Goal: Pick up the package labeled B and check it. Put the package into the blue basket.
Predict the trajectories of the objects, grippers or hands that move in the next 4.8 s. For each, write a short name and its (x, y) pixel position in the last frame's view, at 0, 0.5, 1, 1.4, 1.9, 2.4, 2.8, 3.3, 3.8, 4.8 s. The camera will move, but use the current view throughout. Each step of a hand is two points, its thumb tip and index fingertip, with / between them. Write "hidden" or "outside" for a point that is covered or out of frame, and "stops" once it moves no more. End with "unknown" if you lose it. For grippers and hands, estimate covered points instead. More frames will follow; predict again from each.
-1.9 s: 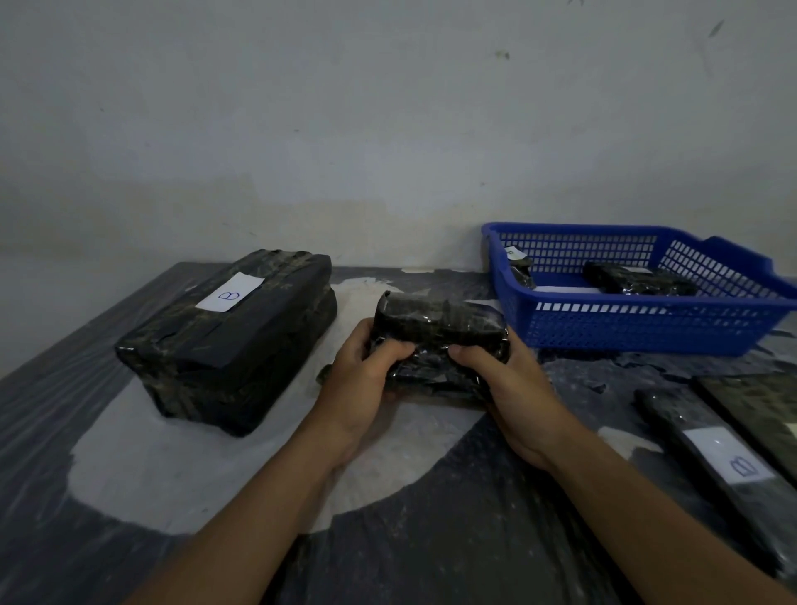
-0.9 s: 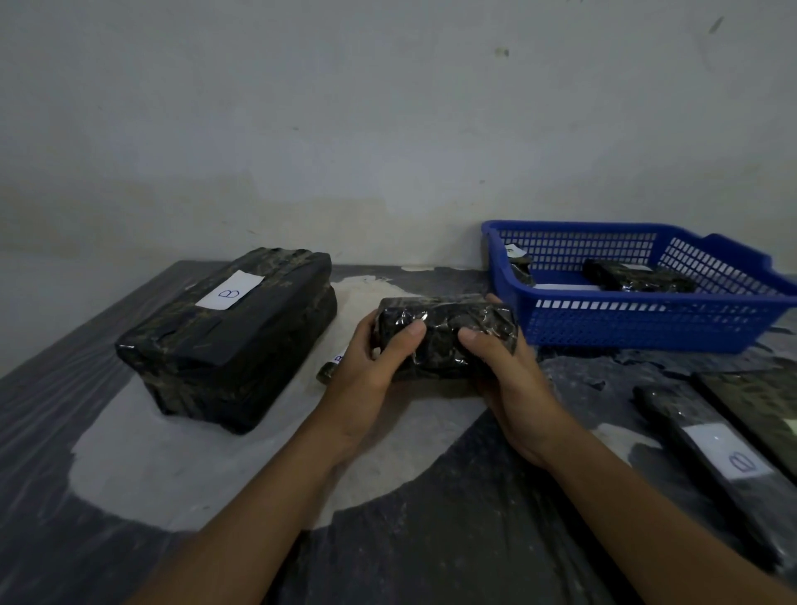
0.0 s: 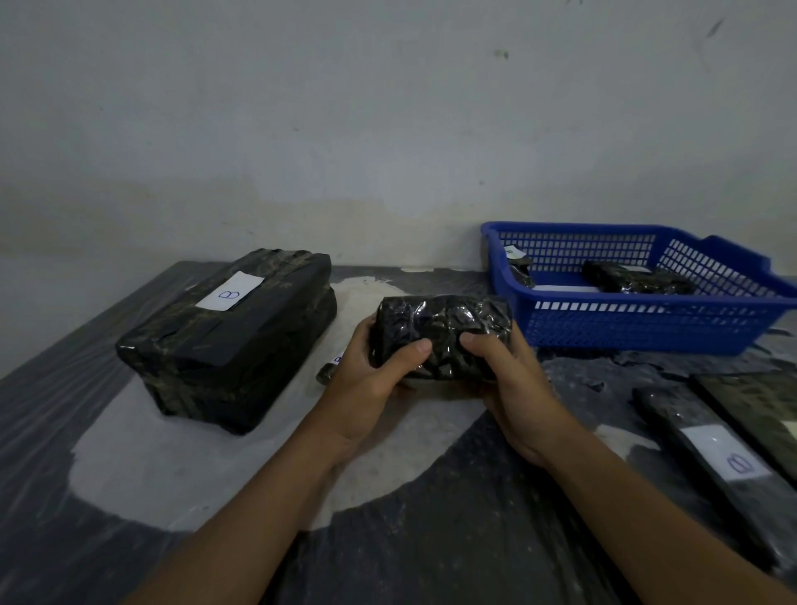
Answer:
medium black wrapped package labeled B: (442, 336) (428, 321) (431, 316) (445, 306) (527, 273) (593, 250) (575, 256) (594, 264) (562, 279) (569, 279)
small slim olive package labeled B: (330, 371) (330, 371) (330, 371) (330, 371) (330, 371) (330, 371) (330, 371) (330, 371) (330, 371) (356, 351)
left hand: (427, 351)/(409, 322) (389, 306)/(391, 299) (402, 316)/(416, 323) (378, 310)/(420, 318) (472, 382)/(455, 354) (475, 389)/(455, 343) (478, 388)/(456, 342) (475, 389)/(455, 344) (477, 389)/(456, 344) (363, 370)/(340, 341)
right hand: (458, 346)/(460, 310) (457, 337)/(467, 291) (469, 323)/(454, 311) (464, 318)/(477, 304) (594, 231)/(569, 245) (616, 215)/(610, 253) (590, 238)/(602, 271) (611, 236)/(613, 269) (574, 278)/(595, 309) (466, 381)/(485, 367)

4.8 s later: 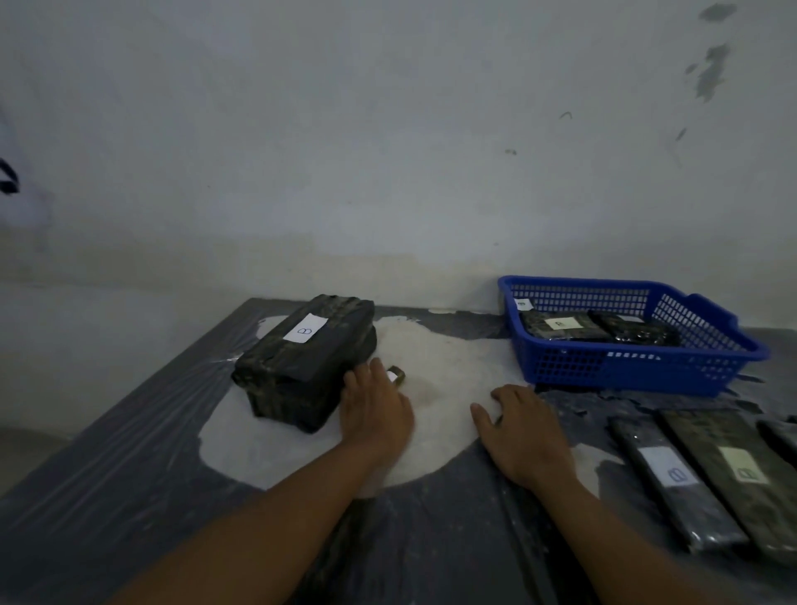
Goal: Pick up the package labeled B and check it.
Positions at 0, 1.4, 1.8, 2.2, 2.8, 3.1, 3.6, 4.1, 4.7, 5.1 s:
small slim olive package labeled B: (391, 378) (457, 367) (449, 370) (452, 370) (452, 376) (448, 371) (451, 366) (451, 369) (451, 367) (442, 363)
left hand: (398, 392)/(381, 370) (437, 362)/(444, 352) (426, 356)/(442, 357) (433, 357)/(443, 361) (442, 363)/(441, 364) (434, 357)/(436, 358) (435, 362)/(438, 352) (441, 366)/(441, 356) (441, 363)/(440, 351) (421, 342)/(438, 367)
right hand: (475, 404)/(492, 395) (468, 360)/(460, 352) (462, 361)/(457, 356) (463, 362)/(455, 357) (449, 367)/(454, 366) (458, 360)/(449, 355) (460, 362)/(453, 348) (451, 368)/(451, 356) (453, 369)/(450, 355) (458, 360)/(452, 354)

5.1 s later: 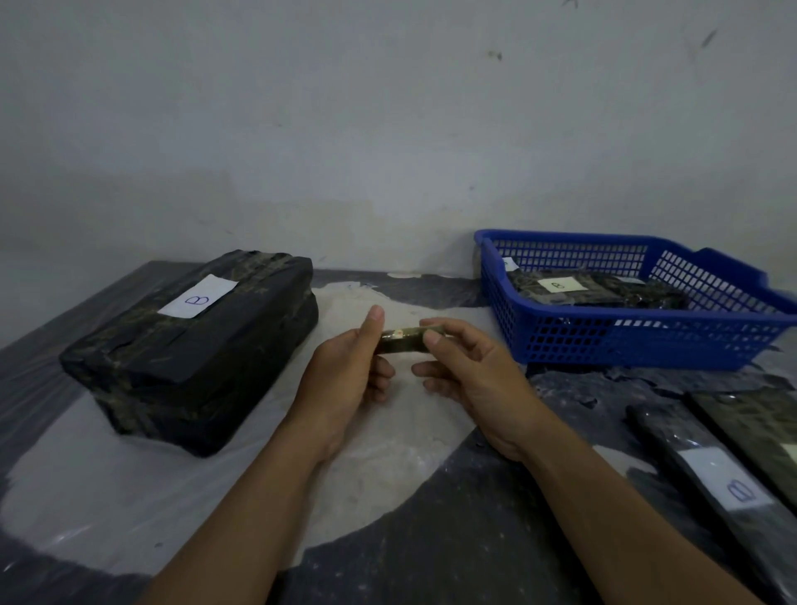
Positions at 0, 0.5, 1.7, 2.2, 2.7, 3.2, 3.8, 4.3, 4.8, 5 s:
small slim olive package labeled B: (406, 339) (416, 348) (414, 344) (414, 349) (422, 348) (411, 340) (407, 343) (406, 337) (415, 339) (418, 342)
left hand: (377, 311)/(400, 345) (395, 332)/(408, 344) (403, 337)/(412, 335) (400, 349)/(409, 322) (397, 350)/(401, 321) (384, 337)/(396, 324) (416, 339)/(422, 326) (416, 366)/(392, 293) (412, 345)/(419, 322) (414, 350)/(426, 329)
right hand: (430, 335)/(420, 327) (435, 335)/(422, 328) (429, 344)/(420, 321) (426, 357)/(423, 345) (419, 364)/(426, 337) (408, 361)/(407, 325) (427, 345)/(409, 332) (415, 350)/(415, 315) (432, 328)/(409, 320) (432, 327)/(412, 319)

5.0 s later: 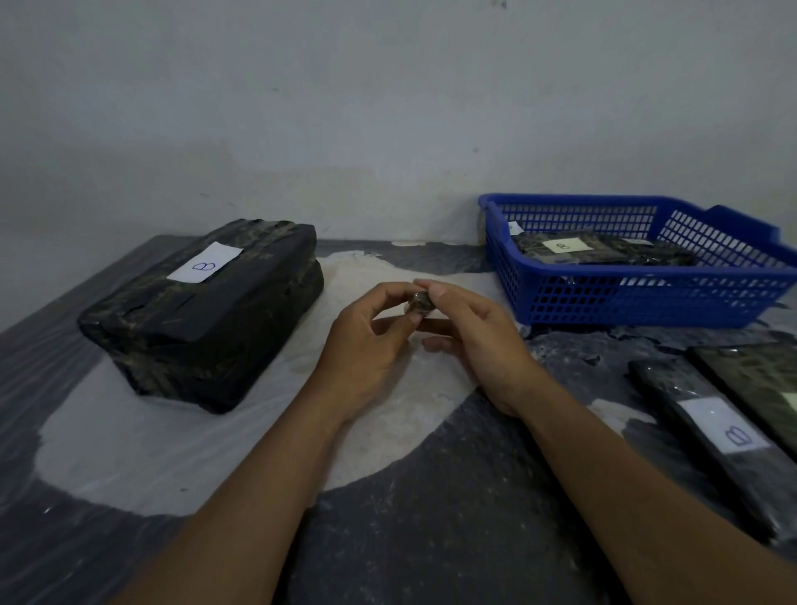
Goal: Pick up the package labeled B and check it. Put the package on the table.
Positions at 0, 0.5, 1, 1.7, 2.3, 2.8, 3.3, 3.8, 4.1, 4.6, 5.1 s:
small slim olive package labeled B: (422, 303) (413, 306) (414, 313) (643, 419) (647, 432) stops
large black wrapped box labeled B: (205, 312) (205, 312) (205, 312) (205, 312) (205, 312) (222, 309) (420, 344) (451, 323) (411, 350) (401, 359) (400, 355)
left hand: (418, 311)/(430, 289) (401, 288)/(412, 294) (383, 275)/(403, 303) (438, 359)/(450, 354) (412, 423)/(410, 379) (253, 314)/(191, 261) (318, 447)/(335, 246) (368, 419)/(311, 229) (327, 330)/(309, 282) (304, 315)/(295, 274) (332, 299)/(297, 266)
right hand: (436, 288)/(416, 282) (424, 301)/(411, 279) (396, 339)/(416, 304) (636, 439)/(665, 428) (421, 416)/(441, 370) (422, 409)/(444, 385) (603, 340)/(527, 300) (550, 337)/(536, 302) (520, 354)/(511, 308) (502, 317)/(518, 269) (454, 321)/(536, 244)

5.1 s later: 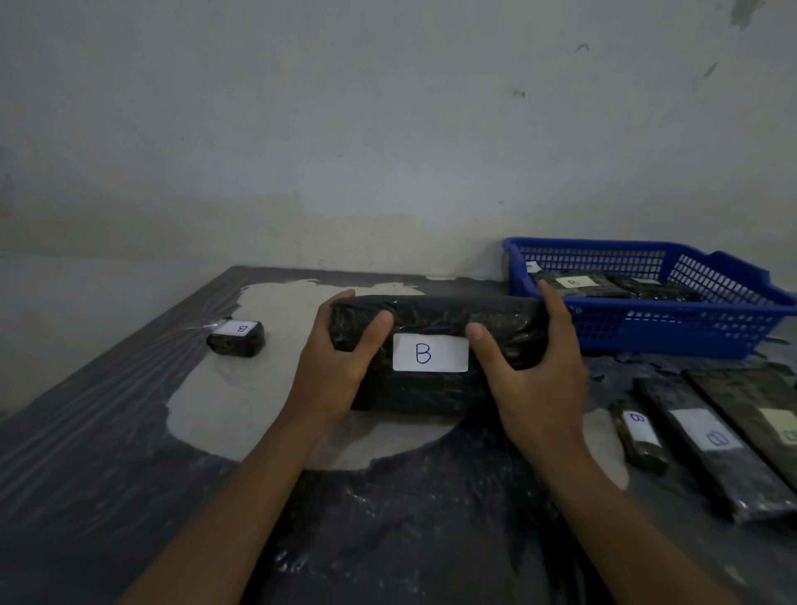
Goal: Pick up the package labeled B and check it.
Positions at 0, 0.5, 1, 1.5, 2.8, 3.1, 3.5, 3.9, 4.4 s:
large black wrapped box labeled B: (438, 353) (438, 355) (435, 353) (434, 347) (443, 335) (442, 326) (443, 348) stops
left hand: (391, 312)/(361, 290) (403, 329)/(362, 293) (408, 344)/(366, 297) (404, 366)/(355, 295) (347, 312)/(354, 325) (366, 330)/(358, 316) (371, 338)/(347, 343) (368, 332)/(354, 295) (370, 320)/(358, 294)
right hand: (477, 330)/(540, 278) (467, 330)/(534, 290) (446, 356)/(536, 289) (444, 380)/(544, 286) (556, 314)/(515, 316) (555, 316)/(526, 314) (513, 325)/(535, 300) (521, 320)/(541, 290) (501, 327)/(545, 289)

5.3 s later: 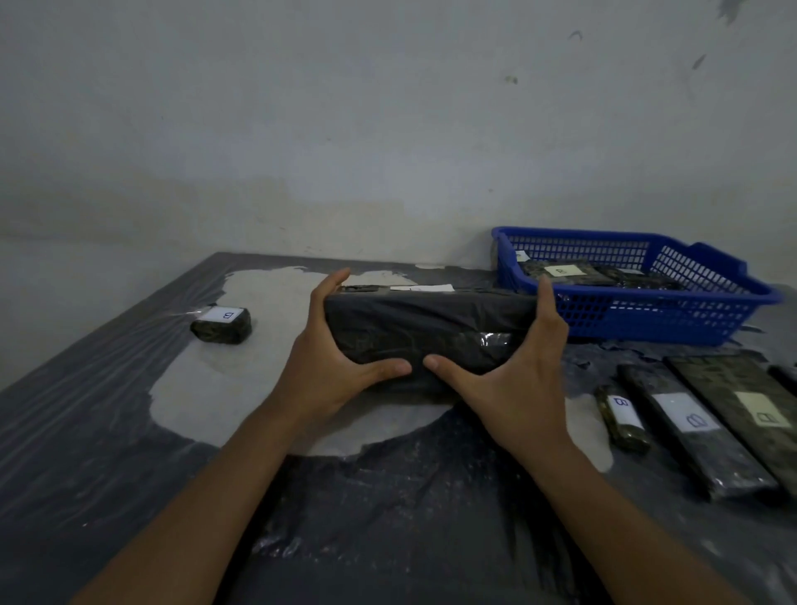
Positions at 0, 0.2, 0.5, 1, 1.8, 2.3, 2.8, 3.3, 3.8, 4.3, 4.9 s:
large black wrapped box labeled B: (430, 334) (429, 334) (433, 333) (427, 325) (433, 325) (433, 327) (430, 323) (432, 321) (426, 317) (393, 297) (449, 295)
left hand: (410, 370)/(353, 269) (402, 373)/(354, 271) (380, 365)/(350, 273) (353, 323)/(338, 285) (421, 341)/(387, 288) (427, 351)/(390, 289) (418, 346)/(380, 279) (421, 377)/(382, 282) (401, 352)/(375, 285) (294, 299)/(324, 289) (333, 298)/(328, 283)
right hand: (430, 358)/(543, 276) (437, 363)/(536, 272) (461, 369)/(546, 273) (512, 313)/(512, 293) (448, 342)/(470, 288) (440, 348)/(466, 297) (449, 346)/(472, 286) (428, 374)/(482, 280) (437, 363)/(485, 280) (500, 310)/(515, 300) (493, 320)/(544, 279)

